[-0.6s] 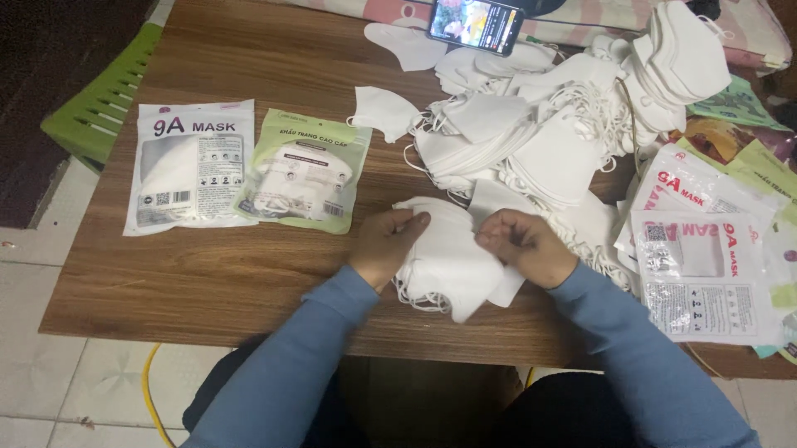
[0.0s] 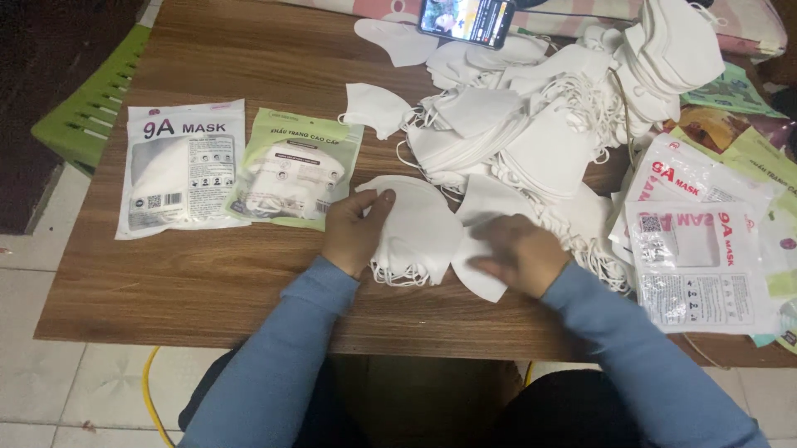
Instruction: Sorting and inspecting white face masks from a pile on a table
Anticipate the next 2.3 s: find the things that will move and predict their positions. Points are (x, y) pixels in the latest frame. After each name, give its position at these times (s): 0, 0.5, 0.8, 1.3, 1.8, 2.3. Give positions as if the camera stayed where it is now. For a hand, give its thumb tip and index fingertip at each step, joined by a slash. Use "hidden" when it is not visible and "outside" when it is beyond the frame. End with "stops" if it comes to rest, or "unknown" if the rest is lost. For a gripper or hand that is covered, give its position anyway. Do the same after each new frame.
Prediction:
small stack of white face masks: (412, 229) (412, 226) (398, 215) (405, 222) (403, 223) (406, 230)
single white face mask: (483, 234) (490, 219) (489, 221) (495, 224) (487, 221) (477, 220)
left hand: (388, 194)/(394, 198) (383, 188)/(387, 192) (368, 180)/(374, 183) (375, 188)/(381, 189) (382, 190)/(387, 193) (396, 199)/(394, 203)
right hand: (467, 260)/(471, 233) (459, 273)/(464, 238) (506, 231)/(504, 176) (523, 234)/(493, 198) (508, 223)/(511, 212) (506, 221)/(507, 203)

